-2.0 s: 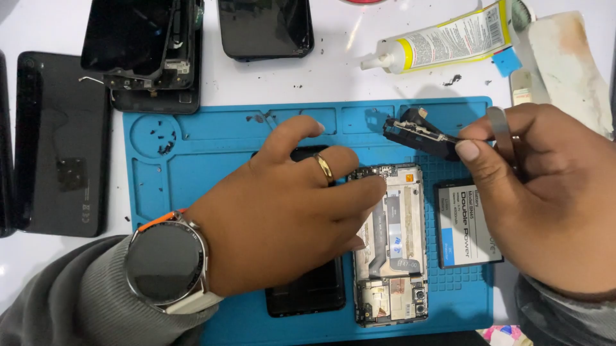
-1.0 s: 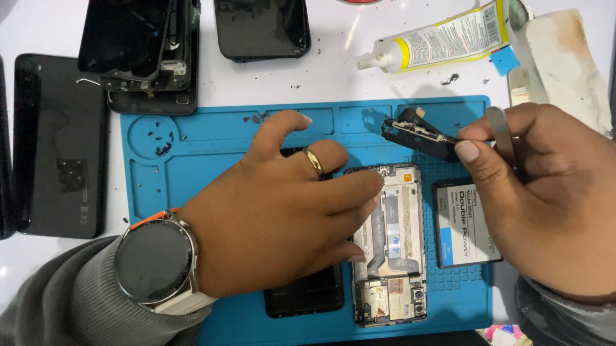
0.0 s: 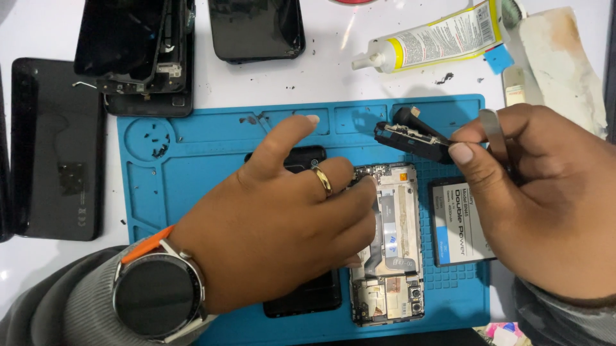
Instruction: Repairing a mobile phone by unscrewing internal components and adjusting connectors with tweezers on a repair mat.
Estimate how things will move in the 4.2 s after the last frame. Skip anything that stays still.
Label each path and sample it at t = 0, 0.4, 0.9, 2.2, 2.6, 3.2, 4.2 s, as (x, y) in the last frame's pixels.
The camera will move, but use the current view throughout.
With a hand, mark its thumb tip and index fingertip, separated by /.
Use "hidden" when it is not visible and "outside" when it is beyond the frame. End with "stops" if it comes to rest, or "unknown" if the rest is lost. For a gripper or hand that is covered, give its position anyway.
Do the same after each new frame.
black phone speaker module: (414, 142) (413, 143) (414, 145) (379, 177) (378, 179) (378, 174) (381, 199)
metal tweezers: (495, 137) (495, 139) (500, 143) (431, 163) (421, 164) (417, 165) (453, 150)
left hand: (347, 230)/(360, 215) (340, 225)/(361, 216) (341, 219)/(353, 219) (314, 153)/(307, 185) (331, 152)/(317, 180) (342, 161)/(320, 181) (348, 204)/(329, 216)
right hand: (461, 141)/(465, 139) (461, 143)/(465, 141) (465, 146)/(468, 146) (424, 168)/(422, 164) (419, 169)/(416, 166) (417, 170)/(414, 167) (435, 156)/(437, 166)

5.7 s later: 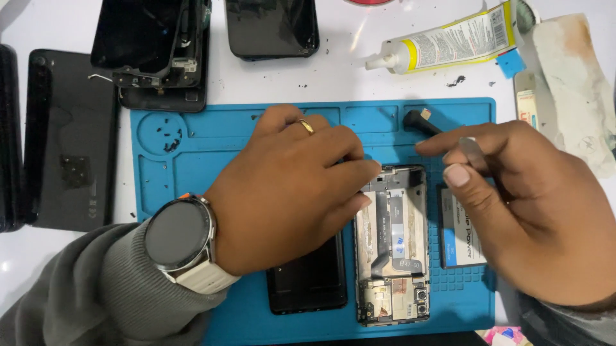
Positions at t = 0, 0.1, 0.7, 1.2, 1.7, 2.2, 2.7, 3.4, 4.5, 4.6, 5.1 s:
metal tweezers: (475, 157) (482, 155) (451, 178) (447, 188) (434, 232) (437, 225) (445, 211) (468, 224) (499, 115) stops
black and yellow screwdriver: (431, 130) (431, 130) (431, 130) (431, 130) (431, 130) (431, 130) (431, 130) (431, 130) (560, 101) (608, 130) (558, 183)
left hand: (360, 200)/(364, 181) (361, 197)/(365, 179) (362, 203)/(382, 162) (359, 178)/(350, 185) (381, 196)/(370, 195) (372, 205)/(344, 207) (338, 186)/(378, 183) (415, 204)/(408, 212) (384, 112)/(394, 143) (388, 124)/(395, 161) (396, 155)/(411, 190)
right hand: (455, 166)/(461, 166) (460, 164)/(462, 164) (441, 187)/(434, 181) (441, 198)/(425, 182) (459, 245)/(413, 172) (455, 243)/(412, 168) (451, 225)/(414, 181) (425, 209)/(424, 202) (546, 113)/(536, 112) outside/(576, 114) (586, 195)/(563, 162)

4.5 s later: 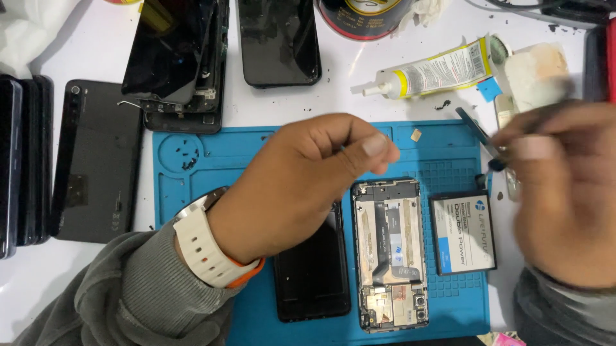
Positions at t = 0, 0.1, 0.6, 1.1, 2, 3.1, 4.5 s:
black and yellow screwdriver: (529, 130) (572, 154) (540, 200) (535, 208) (532, 194) (478, 218) (486, 209)
black phone back cover: (311, 256) (311, 256) (311, 256) (311, 256) (311, 256) (311, 256) (305, 205)
left hand: (382, 141)/(391, 165) (385, 151)/(392, 181) (393, 176)/(406, 206) (395, 174)/(400, 210) (375, 155)/(373, 166) (357, 173)/(330, 197) (301, 119)/(291, 130)
right hand: (520, 139)/(513, 136) (589, 149)/(547, 139) (563, 210)/(542, 180) (553, 199)/(546, 186) (559, 178)/(520, 182) (458, 232)/(471, 183) (453, 217)/(451, 178)

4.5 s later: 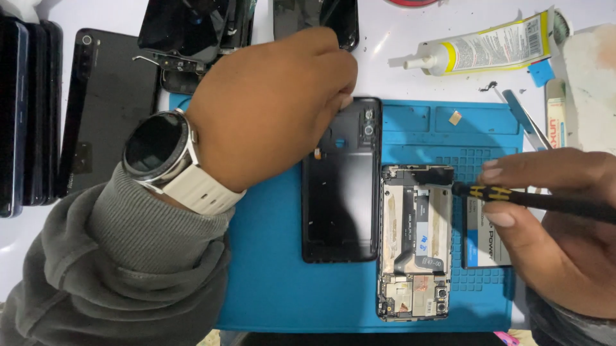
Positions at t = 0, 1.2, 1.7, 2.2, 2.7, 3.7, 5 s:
black and yellow screwdriver: (529, 200) (517, 210) (513, 209) (550, 182) (571, 180) (564, 180) (575, 199)
black phone back cover: (341, 181) (340, 164) (353, 220) (350, 173) stops
left hand: (336, 87)/(324, 99) (317, 200)/(302, 219) (326, 209)/(307, 217) (350, 191)/(330, 193) (330, 205)/(306, 220) (373, 178)/(371, 191) (432, 166)/(438, 147)
right hand: (499, 205)/(499, 163) (503, 216)/(502, 186) (491, 234)/(554, 201) (550, 176)/(509, 188) (565, 175)/(516, 199) (572, 170)/(520, 163) outside/(573, 171)

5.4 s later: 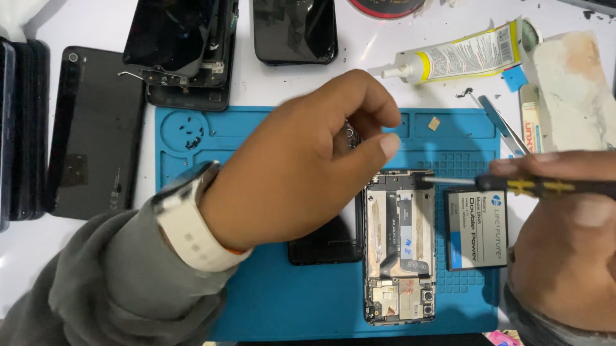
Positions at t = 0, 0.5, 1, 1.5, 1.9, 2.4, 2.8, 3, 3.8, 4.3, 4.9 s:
black and yellow screwdriver: (549, 186) (517, 166) (512, 183) (493, 183) (484, 183) (475, 185) (472, 185) (482, 181) (476, 183) (492, 173) (490, 182)
left hand: (388, 142)/(390, 134) (363, 164)/(329, 185) (340, 168)/(329, 183) (288, 224)/(279, 231) (256, 206)/(256, 230) (261, 217)/(276, 239) (256, 227)/(282, 243) (270, 220)/(286, 235) (375, 167)/(374, 149) (387, 156)/(389, 131) (405, 166)/(402, 137)
right hand: (591, 186)/(537, 159) (508, 165)/(476, 155) (499, 184)/(471, 172) (470, 208)/(514, 146) (458, 201)/(546, 139) (455, 212)/(528, 144) (444, 204)/(520, 159) (463, 205)/(546, 145) (448, 205)/(517, 150) (471, 195)/(496, 144) (464, 194)/(541, 142)

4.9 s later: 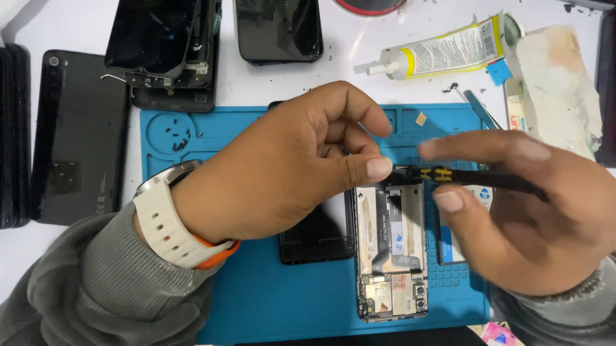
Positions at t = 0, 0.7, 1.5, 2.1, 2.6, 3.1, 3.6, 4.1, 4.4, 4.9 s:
black and yellow screwdriver: (472, 178) (518, 200) (515, 197) (513, 197) (535, 190) (555, 155) (544, 153) (546, 155) (508, 174) (476, 175)
left hand: (387, 164)/(385, 136) (376, 149)/(374, 130) (378, 150)/(379, 132) (380, 150)/(380, 133) (373, 127)/(371, 129) (353, 169)/(330, 183) (355, 172)/(323, 183) (353, 173)/(320, 185) (347, 159)/(313, 186) (339, 154)/(307, 187)
right hand: (449, 190)/(516, 137) (506, 207)/(505, 161) (508, 204)/(502, 167) (505, 206)/(496, 166) (544, 185)/(518, 161) (530, 139)/(502, 148) (520, 136)/(496, 144) (518, 139)/(494, 149) (491, 174)/(471, 150) (446, 178)/(438, 158)

